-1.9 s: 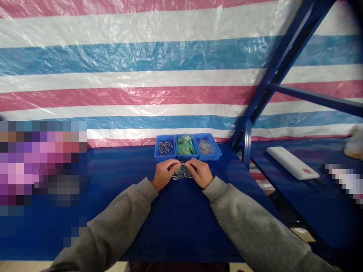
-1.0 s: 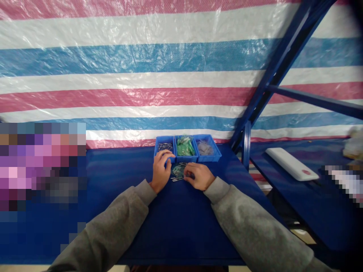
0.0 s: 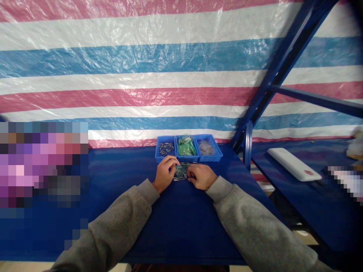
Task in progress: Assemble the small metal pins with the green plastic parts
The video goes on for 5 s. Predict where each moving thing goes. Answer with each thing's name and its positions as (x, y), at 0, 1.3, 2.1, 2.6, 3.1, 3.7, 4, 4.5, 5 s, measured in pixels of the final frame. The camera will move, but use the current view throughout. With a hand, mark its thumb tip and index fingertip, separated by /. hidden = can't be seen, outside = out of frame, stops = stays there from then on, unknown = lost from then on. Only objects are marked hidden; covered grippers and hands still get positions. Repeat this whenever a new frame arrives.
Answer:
small bunch of metal pins: (187, 175) (183, 163) (176, 161) (184, 165) stops
right hand: (191, 181)/(190, 178) (187, 165)/(186, 168) (178, 185)/(179, 185) (188, 165)/(187, 167) (187, 166)/(185, 167) (188, 164)/(187, 168) (187, 166)/(185, 169) (186, 167)/(188, 175) (187, 166)/(188, 174)

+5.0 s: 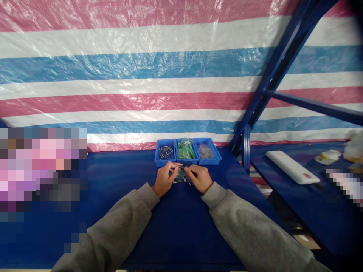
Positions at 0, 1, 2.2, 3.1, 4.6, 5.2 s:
left hand: (179, 169)/(180, 169) (179, 169)/(184, 164) (182, 172)/(182, 173) (182, 172)/(182, 173) (182, 173)/(183, 172) (181, 172)/(179, 179)

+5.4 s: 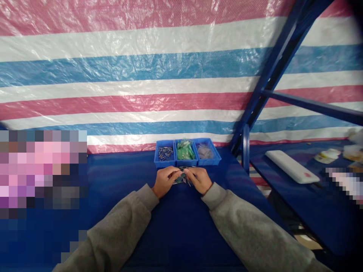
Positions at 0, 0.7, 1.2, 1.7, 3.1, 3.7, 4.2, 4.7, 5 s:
left hand: (181, 173)/(181, 175) (180, 172)/(179, 177) (178, 169)/(178, 173) (181, 172)/(180, 174) (180, 170)/(180, 175) (179, 170)/(178, 176) (177, 170)/(181, 167) stops
right hand: (186, 171)/(190, 182) (186, 172)/(187, 180) (187, 169)/(190, 180) (188, 168)/(189, 177) (186, 171)/(187, 178) (186, 172)/(184, 175) (186, 170)/(188, 178) (188, 168)/(188, 175) (185, 172)/(183, 171)

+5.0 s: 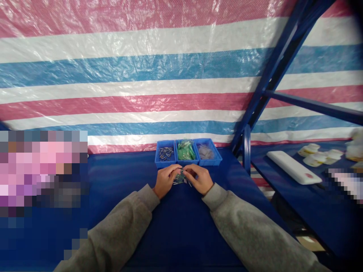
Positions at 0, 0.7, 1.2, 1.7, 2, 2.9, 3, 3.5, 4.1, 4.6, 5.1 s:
left hand: (179, 171)/(182, 169) (181, 172)/(179, 181) (181, 172)/(181, 174) (181, 172)/(179, 178) (179, 171)/(180, 172) (185, 177)/(184, 178) (185, 177)/(183, 179) (185, 178)/(183, 178) (181, 171)/(182, 170) (180, 171)/(179, 177) (178, 170)/(181, 169)
right hand: (185, 173)/(184, 172) (187, 172)/(185, 173) (186, 172)/(184, 174) (186, 172)/(185, 177) (187, 171)/(188, 179) (186, 173)/(186, 177) (186, 173)/(185, 178) (185, 173)/(185, 177) (190, 168)/(190, 172) (186, 171)/(186, 176) (186, 171)/(189, 182)

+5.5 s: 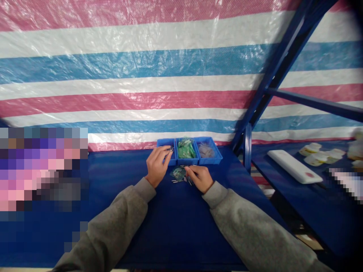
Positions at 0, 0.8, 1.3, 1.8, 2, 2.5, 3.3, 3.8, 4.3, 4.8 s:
small clear bag of green plastic parts: (178, 173) (178, 173) (179, 172) (178, 171) (178, 170) (177, 168) (176, 167) (177, 166) (180, 168) (181, 167)
left hand: (170, 156)/(173, 153) (174, 166)/(179, 167) (180, 172)/(178, 169) (181, 174)/(178, 169) (180, 173)/(178, 169) (178, 170)/(179, 166) (177, 168)/(177, 165) (177, 168)/(178, 165) (179, 171)/(182, 168) (180, 169)/(179, 171)
right hand: (187, 169)/(188, 178) (184, 180)/(183, 174) (190, 174)/(188, 173) (190, 172)/(188, 173) (189, 172)/(188, 173) (179, 190)/(178, 186) (180, 198)/(179, 188) (181, 183)/(182, 183) (186, 168)/(185, 167) (187, 168)/(186, 168)

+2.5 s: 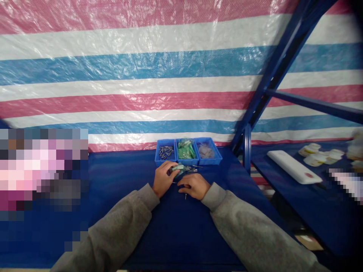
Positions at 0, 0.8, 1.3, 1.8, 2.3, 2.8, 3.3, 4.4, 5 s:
left hand: (179, 171)/(179, 167) (177, 169)/(177, 166) (177, 169)/(178, 166) (180, 172)/(182, 169) (180, 170)/(180, 172) (177, 168)/(176, 162) (182, 173)/(182, 168) (180, 171)/(178, 179) (180, 171)/(178, 166)
right hand: (180, 191)/(179, 187) (180, 199)/(179, 189) (182, 184)/(183, 184) (186, 169)/(185, 168) (187, 170)/(186, 169) (190, 170)/(182, 169) (188, 169)/(186, 169) (192, 169)/(184, 166) (189, 169)/(187, 164)

